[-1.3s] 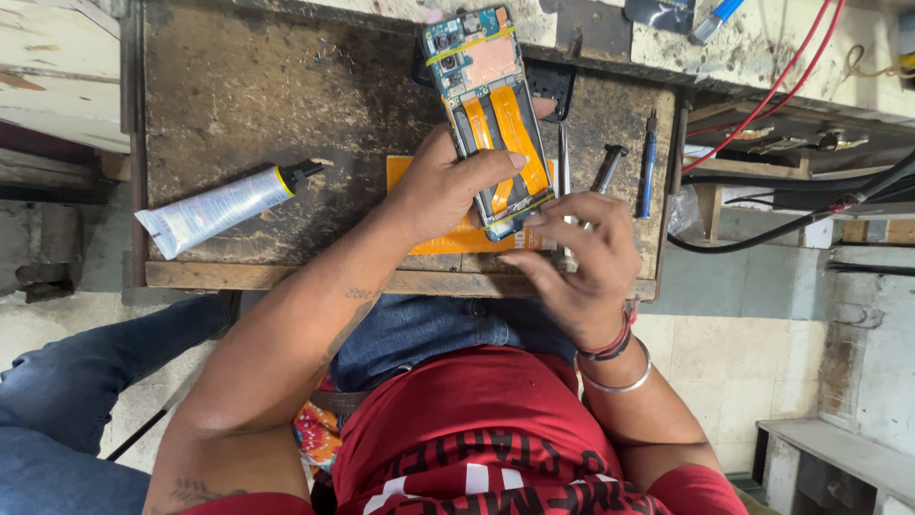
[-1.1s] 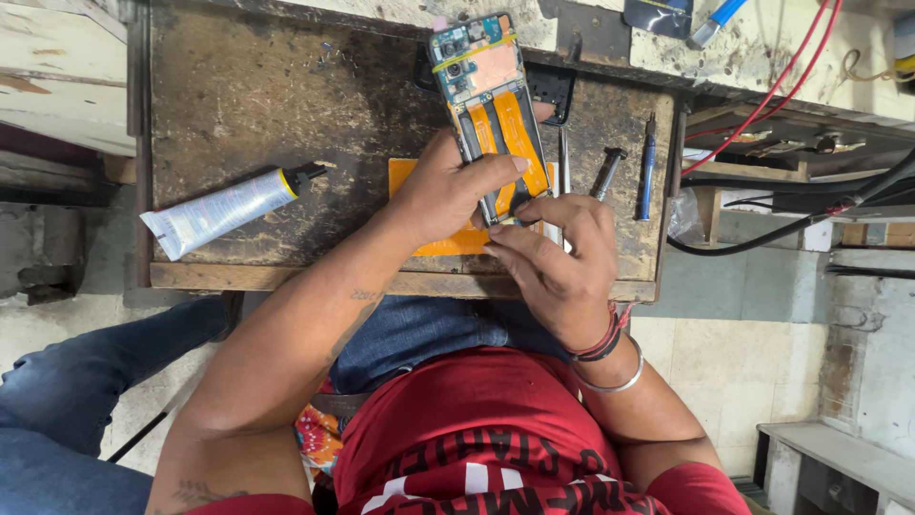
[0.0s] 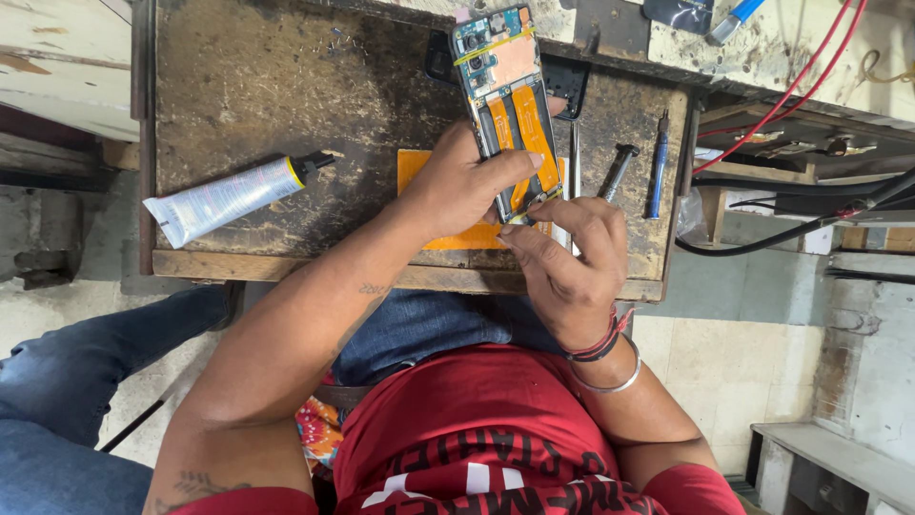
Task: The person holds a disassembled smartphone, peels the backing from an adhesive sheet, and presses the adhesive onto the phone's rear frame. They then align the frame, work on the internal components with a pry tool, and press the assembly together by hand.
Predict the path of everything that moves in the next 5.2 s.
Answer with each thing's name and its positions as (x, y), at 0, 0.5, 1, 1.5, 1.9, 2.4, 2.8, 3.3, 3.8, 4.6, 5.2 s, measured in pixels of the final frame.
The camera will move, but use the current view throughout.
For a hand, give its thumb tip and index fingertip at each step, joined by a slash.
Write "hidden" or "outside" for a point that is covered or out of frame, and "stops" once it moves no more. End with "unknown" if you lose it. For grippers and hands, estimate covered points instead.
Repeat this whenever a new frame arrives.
disassembled smartphone with orange flex cables: (509, 117) (493, 106) (493, 105) (494, 103) (493, 104) (490, 103) (495, 110) stops
left hand: (532, 158)/(555, 108) (529, 144)/(550, 76) (533, 143)/(549, 79) (533, 146)/(554, 73) (534, 144)/(550, 74) (530, 141)/(545, 77) (532, 147)/(547, 88) (533, 152)/(552, 92) (530, 147)/(549, 90) (521, 154)/(553, 102) (524, 157)/(554, 106)
right hand: (508, 237)/(511, 228) (539, 239)/(530, 196) (532, 231)/(513, 201) (534, 233)/(511, 204) (529, 232)/(513, 202) (516, 230)/(532, 210) (514, 233)/(524, 211) (513, 236)/(521, 211) (510, 235)/(523, 210) (544, 225)/(579, 196) (542, 227)/(575, 202)

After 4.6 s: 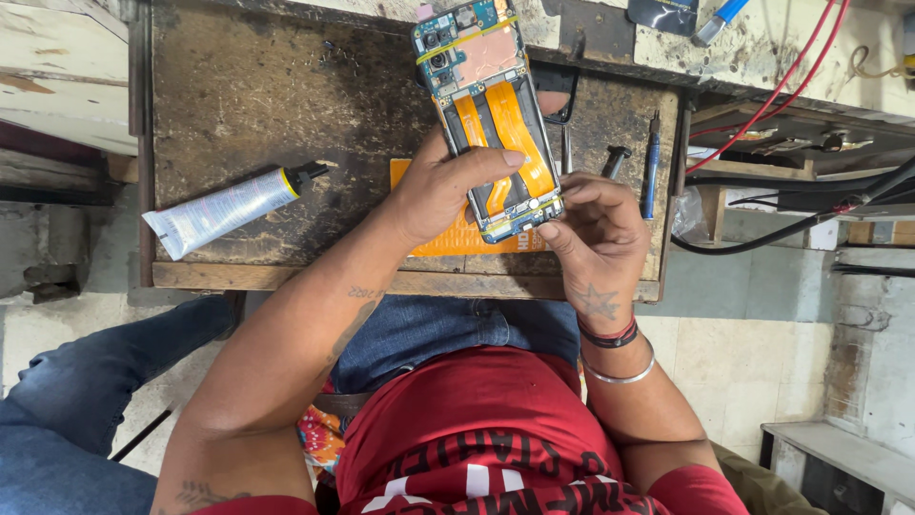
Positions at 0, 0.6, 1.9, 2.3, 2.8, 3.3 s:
left hand: (514, 158)/(544, 106) (516, 161)/(545, 109) (512, 160)/(542, 107) (517, 161)/(547, 107) (519, 161)/(549, 104) (527, 139)/(542, 87)
right hand: (539, 228)/(574, 198) (538, 230)/(570, 205) (720, 507)/outside (715, 505)/outside (726, 511)/outside (523, 233)/(542, 180)

